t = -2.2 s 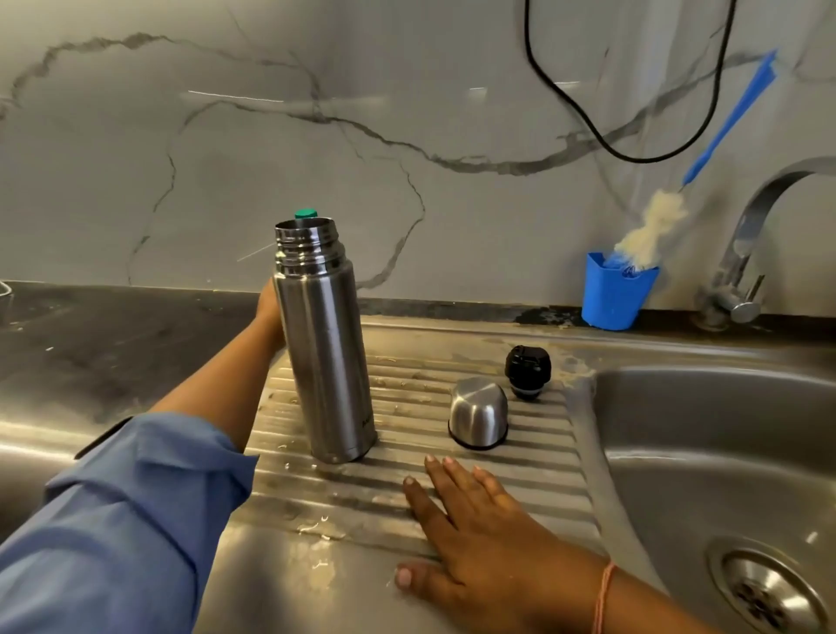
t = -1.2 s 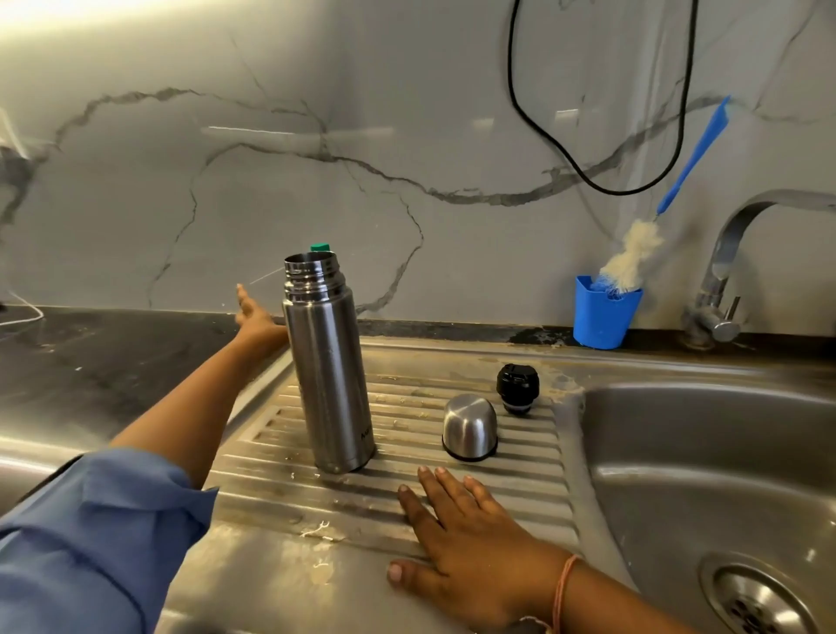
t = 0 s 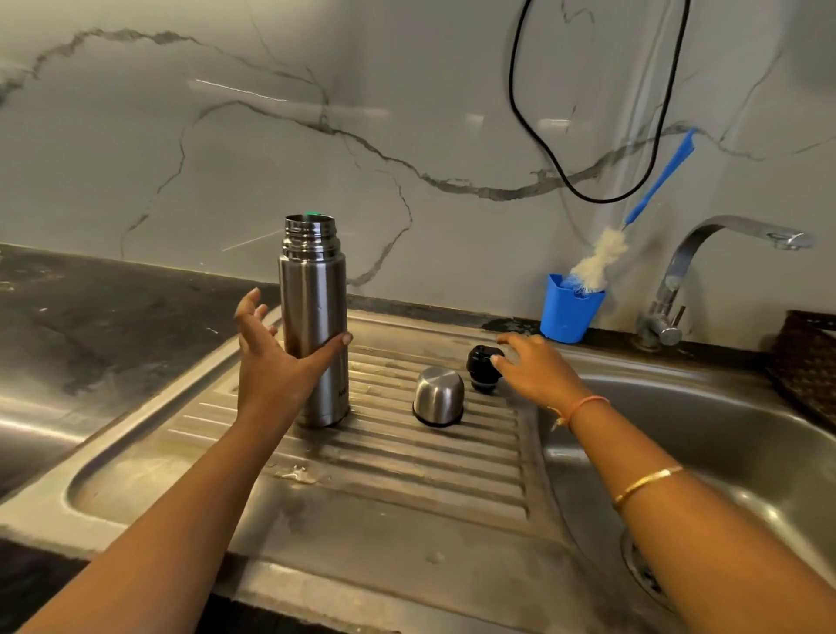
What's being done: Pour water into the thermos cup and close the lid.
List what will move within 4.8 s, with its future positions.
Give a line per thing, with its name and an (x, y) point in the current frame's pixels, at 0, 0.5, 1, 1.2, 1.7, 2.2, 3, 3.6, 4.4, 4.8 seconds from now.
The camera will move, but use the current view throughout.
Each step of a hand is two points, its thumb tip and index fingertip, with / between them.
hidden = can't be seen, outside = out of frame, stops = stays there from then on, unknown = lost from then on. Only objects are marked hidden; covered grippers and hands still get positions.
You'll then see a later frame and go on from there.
steel thermos body: (315, 324) (310, 324) (343, 360) (349, 361) (350, 364) (351, 368) (346, 350) (351, 363) stops
black thermos stopper: (485, 366) (492, 355) (421, 243) (382, 194) (343, 230) (360, 249) (391, 283) (380, 285) (365, 289) (365, 268)
left hand: (348, 339)/(264, 286) (351, 349)/(291, 308) (385, 377)/(332, 327) (391, 381)/(339, 329) (390, 380)/(340, 323) (393, 381)/(346, 327) (379, 382)/(336, 304) (388, 387)/(349, 312) (389, 384)/(344, 305) (396, 382)/(342, 309)
right hand: (491, 355)/(495, 335) (474, 363)/(485, 339) (406, 242)/(417, 202) (355, 208)/(358, 148) (312, 239)/(312, 209) (294, 225)/(364, 242) (361, 301)/(359, 250) (315, 262)/(359, 266) (308, 290)/(342, 274) (297, 258)/(331, 262)

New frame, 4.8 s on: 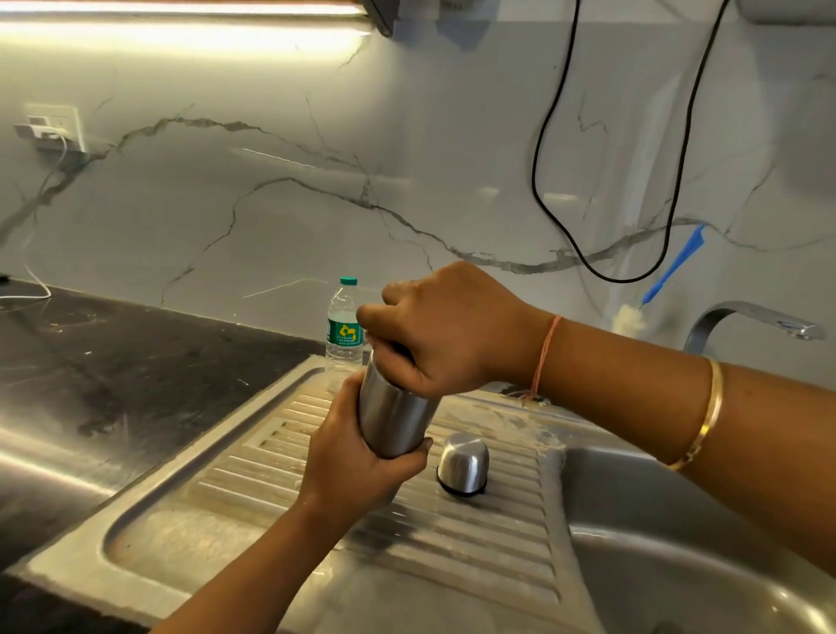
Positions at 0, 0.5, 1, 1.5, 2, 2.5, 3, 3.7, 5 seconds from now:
black thermos stopper: (416, 342) (410, 322) (393, 316) (394, 318) hidden hidden hidden hidden hidden
steel thermos cup lid: (462, 464) (462, 464) (468, 463) (459, 285) (413, 348) (453, 371) stops
left hand: (436, 451)/(386, 376) (429, 446)/(384, 384) (422, 439)/(372, 382) (422, 441)/(375, 383) (445, 456)/(395, 389) (432, 454)/(397, 377) (420, 452)/(387, 375) (424, 454)/(396, 375) (427, 461)/(403, 376)
right hand: (364, 335)/(388, 336) (427, 323)/(437, 337) (438, 448)/(445, 433) (456, 254)/(449, 248) (364, 310)/(374, 293) (385, 300)/(434, 325) (394, 291)/(428, 310) (435, 410)/(410, 351) (424, 397)/(434, 347)

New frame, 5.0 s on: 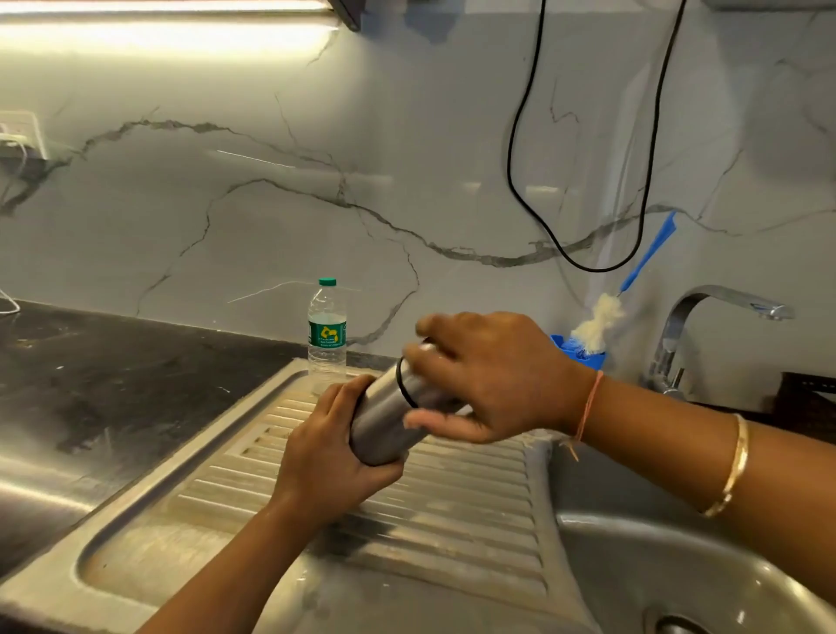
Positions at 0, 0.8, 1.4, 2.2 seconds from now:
steel thermos body: (379, 429) (351, 417) (405, 423) (491, 368)
steel thermos cup lid: (428, 374) (349, 307) (391, 304) (506, 290)
left hand: (408, 460)/(381, 376) (395, 416)/(340, 367) (432, 440)/(386, 362) (362, 462)/(341, 437)
right hand: (400, 397)/(409, 346) (367, 359)/(386, 298) (375, 362)/(397, 346) (478, 320)/(511, 318)

